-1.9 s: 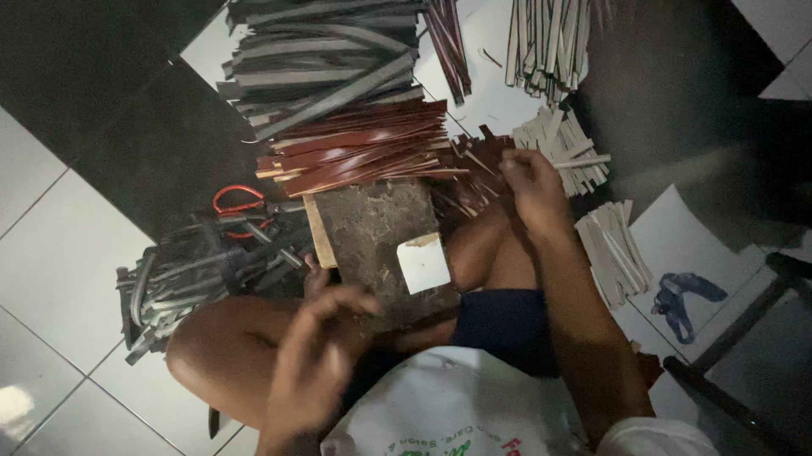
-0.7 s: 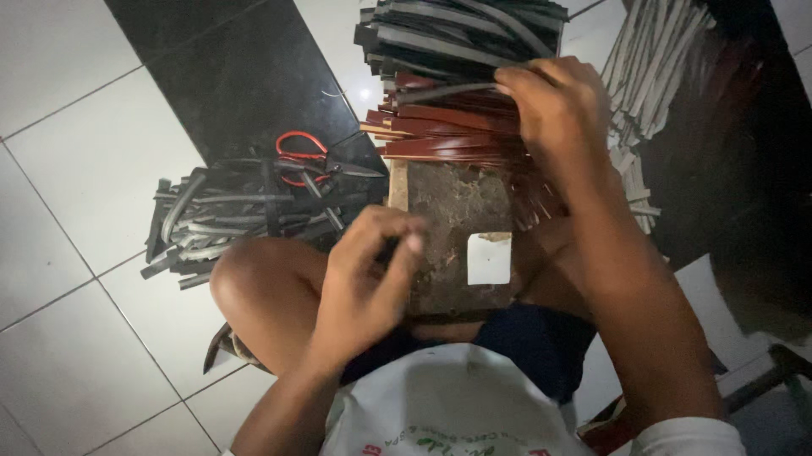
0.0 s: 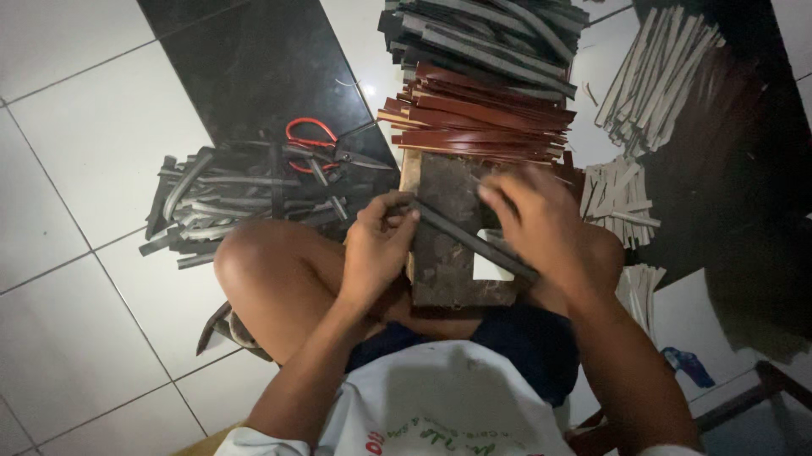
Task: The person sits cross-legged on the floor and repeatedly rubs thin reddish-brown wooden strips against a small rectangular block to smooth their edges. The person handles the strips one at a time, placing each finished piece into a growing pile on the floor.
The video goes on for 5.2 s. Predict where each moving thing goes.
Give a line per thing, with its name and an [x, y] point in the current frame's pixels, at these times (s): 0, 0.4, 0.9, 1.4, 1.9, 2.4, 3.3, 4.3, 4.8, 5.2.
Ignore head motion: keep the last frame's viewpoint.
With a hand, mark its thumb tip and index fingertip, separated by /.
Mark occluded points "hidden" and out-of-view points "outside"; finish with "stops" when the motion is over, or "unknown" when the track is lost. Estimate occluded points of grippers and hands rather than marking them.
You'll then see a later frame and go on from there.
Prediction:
reddish-brown strip: hidden hidden [462, 231] [458, 233] [459, 235] [472, 247] [477, 246] [465, 230] stops
left hand: [416, 214]/[409, 198] [423, 214]/[417, 201] [417, 211]/[414, 194] [417, 211]/[415, 194] [431, 207]/[415, 194] [430, 208]/[421, 189] [450, 258]/[467, 231] [419, 231]/[435, 202] [422, 239]/[442, 210] [439, 248]/[454, 220]
right hand: [484, 195]/[486, 181] [461, 138]/[461, 128] [470, 231]/[466, 227] [468, 235]/[468, 234] [471, 236]/[471, 234] [486, 253]/[500, 251] [484, 249]/[497, 243] [472, 238]/[473, 230] [474, 242]/[478, 237] [485, 249]/[489, 237]

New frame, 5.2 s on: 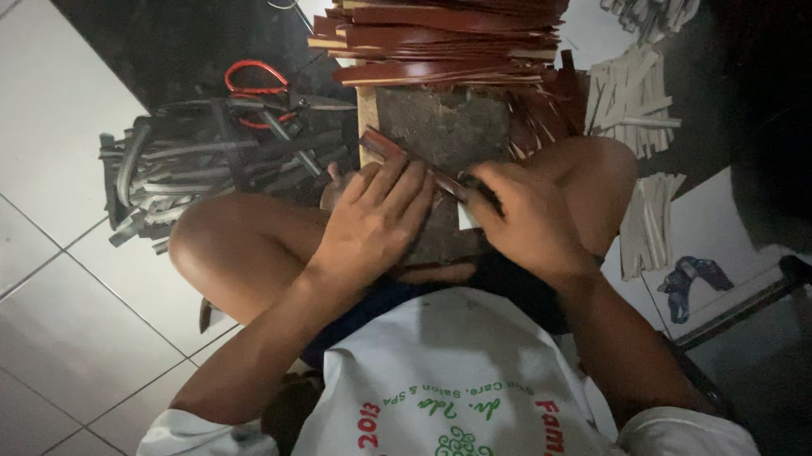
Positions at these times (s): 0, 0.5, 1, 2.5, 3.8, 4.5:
left hand: [413, 207]/[427, 170] [419, 211]/[441, 174] [438, 215]/[456, 181] [388, 196]/[404, 162] [428, 144]/[421, 123] [412, 124]/[401, 112]
right hand: [469, 197]/[473, 181] [497, 209]/[505, 198] [496, 209]/[506, 201] [491, 207]/[508, 195] [464, 214]/[459, 186] [465, 215]/[457, 187]

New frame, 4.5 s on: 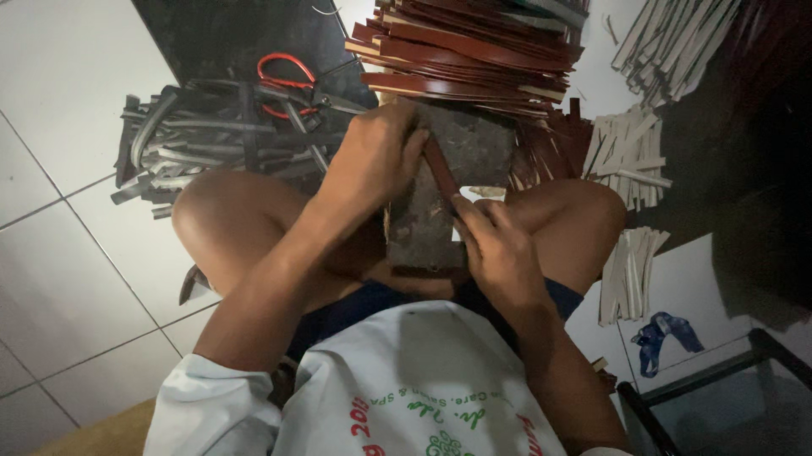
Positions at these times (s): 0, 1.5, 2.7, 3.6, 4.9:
reddish-brown strip: [444, 177] [434, 174] [458, 201] [467, 242] [651, 9]
left hand: [424, 132]/[416, 119] [424, 142]/[421, 122] [438, 160]/[433, 136] [474, 229]/[480, 230] [428, 167]/[434, 152]
right hand: [459, 225]/[456, 197] [436, 205]/[440, 144] [478, 268]/[480, 237] [547, 310]/[529, 307] [649, 84]/[656, 68]

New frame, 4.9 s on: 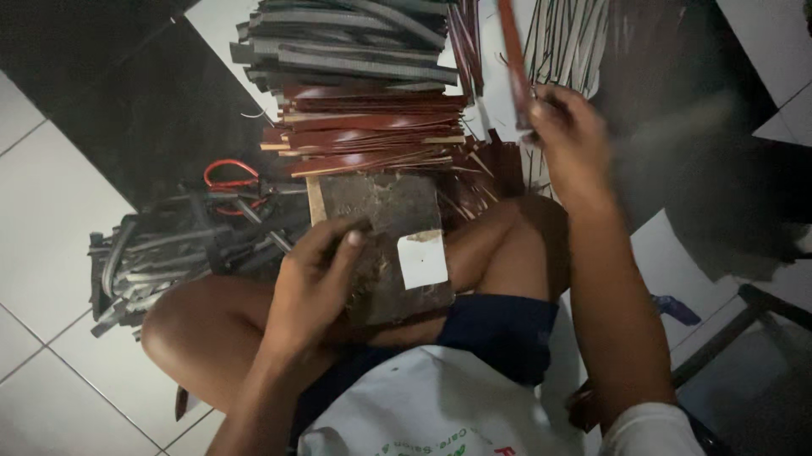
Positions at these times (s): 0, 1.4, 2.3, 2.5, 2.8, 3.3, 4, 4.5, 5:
dark gray strip: [374, 68] [393, 246] hidden hidden hidden hidden hidden hidden hidden
reddish-brown strip: hidden hidden [376, 242] [375, 242] [376, 242] [391, 244] [397, 244] [383, 238] [388, 239]
left hand: [356, 238]/[361, 222] [336, 235]/[317, 210] [328, 237]/[323, 222] [328, 237]/[324, 222] [339, 234]/[327, 222] [339, 246]/[343, 229] [368, 275]/[374, 246] [354, 270]/[357, 234] [369, 265]/[368, 234]
right hand: [533, 112]/[538, 95] [366, 168]/[361, 143] [385, 239]/[389, 239] [382, 238]/[387, 237] [384, 239]/[388, 235] [410, 245]/[422, 234] [418, 249]/[423, 238] [398, 241]/[411, 233] [429, 245]/[439, 239]

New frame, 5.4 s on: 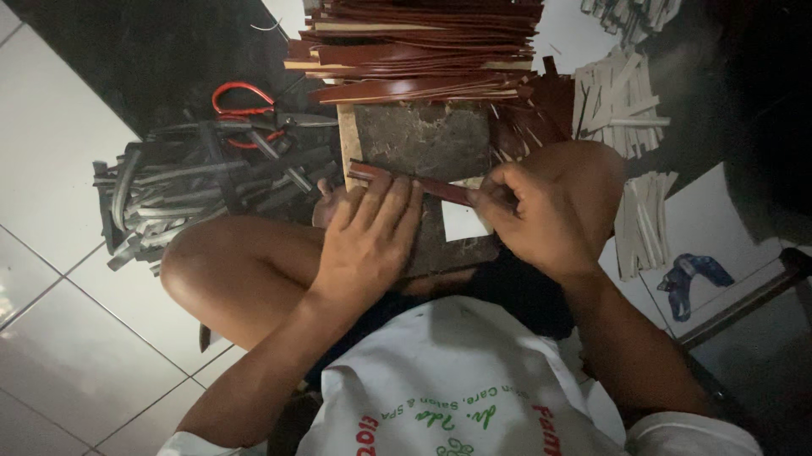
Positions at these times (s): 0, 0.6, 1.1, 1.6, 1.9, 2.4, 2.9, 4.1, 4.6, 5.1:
reddish-brown strip: [431, 186] [433, 189] [416, 188] [418, 189] [416, 189] [416, 189] [422, 212] [597, 12] outside hidden
left hand: [408, 223]/[415, 183] [453, 244]/[448, 191] [453, 242]/[453, 196] [446, 239]/[459, 196] [449, 239]/[462, 195] [456, 239]/[463, 194] [471, 252]/[475, 244] [401, 155]/[417, 153] [340, 189]/[356, 186] [357, 195]/[366, 188]
right hand: [473, 196]/[483, 194] [492, 200]/[496, 190] [479, 203]/[483, 193] [508, 203]/[507, 191] [496, 205]/[499, 191] [488, 197]/[489, 185] [498, 246]/[489, 249] [609, 139]/[603, 137] outside outside

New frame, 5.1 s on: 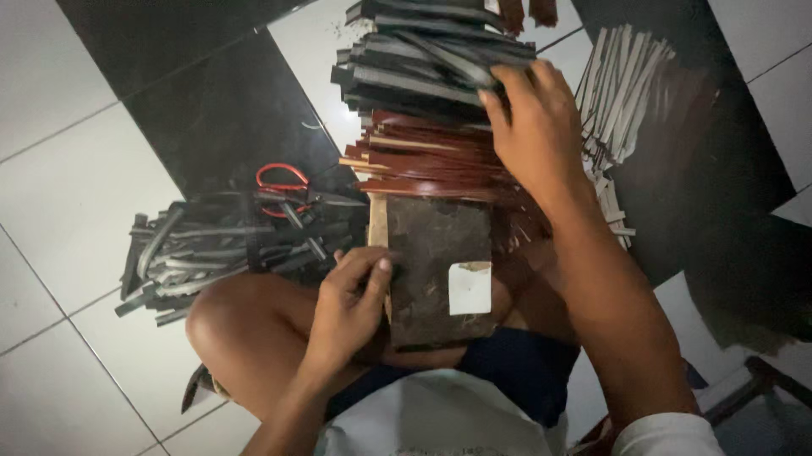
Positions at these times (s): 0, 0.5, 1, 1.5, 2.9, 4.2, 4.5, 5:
dark gray strip: [454, 61] [431, 267] [443, 274] [395, 243] hidden hidden hidden hidden
left hand: [385, 261]/[390, 257] [376, 241]/[362, 226] [387, 243]/[381, 231] [387, 250]/[384, 235] [399, 239]/[385, 233] [398, 279]/[410, 246] [396, 278]/[410, 247] [401, 282]/[415, 252]
right hand: [484, 94]/[499, 68] [464, 279]/[471, 252] [392, 188]/[392, 174] [439, 266]/[438, 260] [431, 259]/[437, 255] [428, 255]/[444, 249] [455, 271]/[468, 266] [464, 275]/[473, 275]

